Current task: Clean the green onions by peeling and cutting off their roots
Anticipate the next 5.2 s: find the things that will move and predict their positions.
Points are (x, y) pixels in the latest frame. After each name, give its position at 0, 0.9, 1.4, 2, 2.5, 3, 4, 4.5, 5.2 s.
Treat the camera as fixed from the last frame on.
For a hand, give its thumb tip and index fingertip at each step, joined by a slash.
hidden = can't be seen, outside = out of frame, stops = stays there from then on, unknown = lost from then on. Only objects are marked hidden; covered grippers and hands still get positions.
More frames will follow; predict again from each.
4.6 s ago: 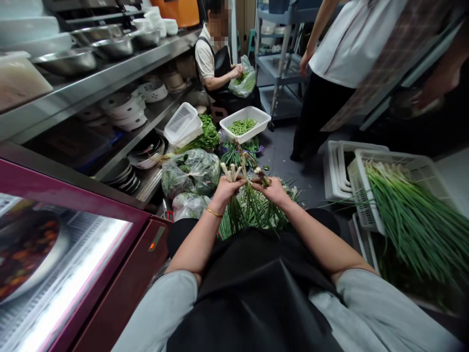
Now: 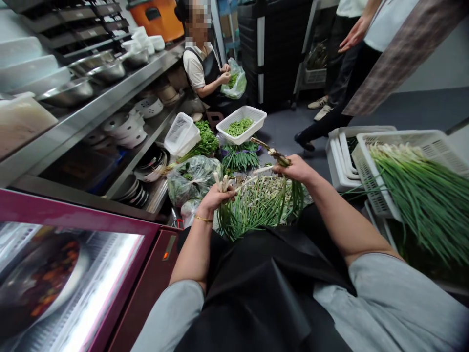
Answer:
bunch of peeled green onions: (221, 197) (231, 196) (225, 194) (235, 196) (212, 193) (197, 194) (236, 193) (233, 191) (214, 198)
small bunch of unpeeled green onions: (287, 166) (270, 170) (264, 177) (264, 168) (282, 174) (345, 161) (259, 171) (256, 183) (331, 163)
left hand: (234, 193)/(232, 196) (245, 185)/(246, 189) (238, 181)/(237, 188) (251, 188)/(247, 188) (224, 179)/(220, 179) (210, 185)/(208, 184) (252, 182)/(249, 182) (248, 181)/(243, 181) (223, 190)/(219, 189)
right hand: (276, 165)/(282, 168) (253, 167)/(253, 166) (248, 179)/(249, 178) (249, 163)/(251, 166) (266, 177)/(269, 177) (323, 166)/(325, 167) (248, 161)/(244, 163) (244, 177)/(247, 182) (314, 168)/(312, 175)

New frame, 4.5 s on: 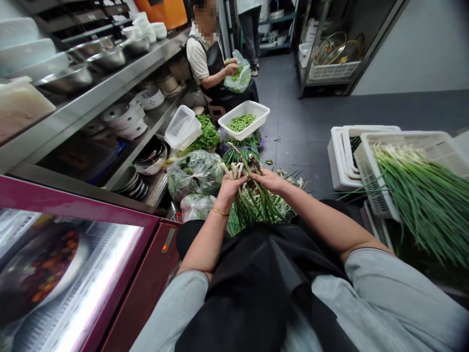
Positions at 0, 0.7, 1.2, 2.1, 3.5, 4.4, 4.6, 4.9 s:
bunch of peeled green onions: (235, 186) (215, 192) (240, 184) (238, 186) (232, 190) (228, 197) (225, 193) (237, 189)
small bunch of unpeeled green onions: (259, 178) (336, 160) (287, 170) (265, 166) (331, 146) (327, 141) (310, 148) (261, 173)
left hand: (250, 176)/(245, 176) (225, 184)/(221, 184) (255, 169)/(252, 163) (256, 178)/(252, 179) (246, 185)/(241, 181) (239, 193)/(238, 188) (236, 189)/(235, 186) (247, 187)/(245, 183)
right hand: (247, 172)/(249, 177) (318, 165)/(315, 173) (274, 174)/(271, 179) (250, 150)/(250, 164) (310, 134)/(307, 134) (326, 119)/(315, 130) (295, 141)/(294, 146) (250, 175)/(249, 175)

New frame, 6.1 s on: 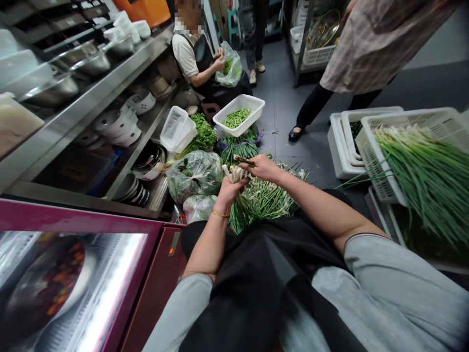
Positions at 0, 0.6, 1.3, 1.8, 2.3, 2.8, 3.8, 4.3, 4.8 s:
bunch of peeled green onions: (234, 188) (221, 191) (215, 194) (226, 188) (224, 188) (224, 187) (232, 178) (232, 190) (226, 196)
small bunch of unpeeled green onions: (253, 166) (240, 173) (257, 166) (234, 173) (246, 177) (259, 173) (255, 177) (250, 169) hidden
left hand: (249, 178)/(245, 176) (233, 184)/(231, 180) (224, 178)/(223, 184) (239, 178)/(237, 176) (238, 178)/(234, 181) (236, 180)/(232, 178) (243, 162)/(241, 162) (246, 180)/(243, 181) (239, 189)/(240, 187)
right hand: (238, 166)/(250, 172) (230, 179)/(236, 180) (244, 150)/(241, 159) (233, 166)/(234, 165) (241, 184)/(240, 183) (255, 176)/(253, 175) (249, 176)/(247, 179) (239, 174)/(248, 176) (264, 157)/(264, 159)

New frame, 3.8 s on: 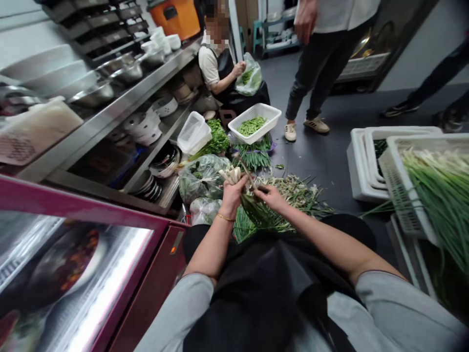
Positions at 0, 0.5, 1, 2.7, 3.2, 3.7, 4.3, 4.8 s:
bunch of peeled green onions: (237, 190) (236, 202) (229, 207) (300, 107) hidden hidden hidden hidden
small bunch of unpeeled green onions: (260, 192) (255, 183) hidden hidden hidden hidden hidden hidden
left hand: (248, 176)/(247, 175) (250, 194)/(248, 194) (242, 202)/(244, 199) unknown
right hand: (254, 190)/(252, 193) (244, 188)/(253, 190) (272, 172)/(271, 174) (319, 158)/(318, 147) unknown

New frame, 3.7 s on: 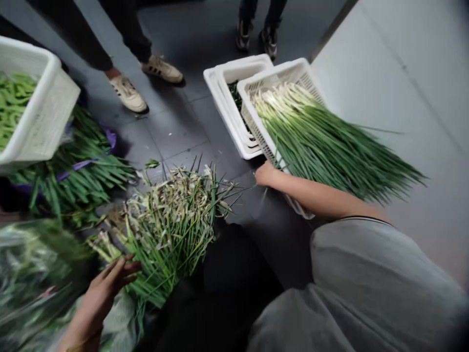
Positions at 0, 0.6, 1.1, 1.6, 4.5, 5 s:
thick bunch of unpeeled green onions: (121, 262) (121, 262) (121, 262) (124, 249) (156, 216) outside
left hand: (123, 259)/(131, 256) (142, 273)/(144, 273) (127, 275)/(129, 274) (121, 248)/(114, 253) (86, 261)/(86, 257) unknown
right hand: (253, 182)/(256, 181) (309, 178)/(313, 177) unknown

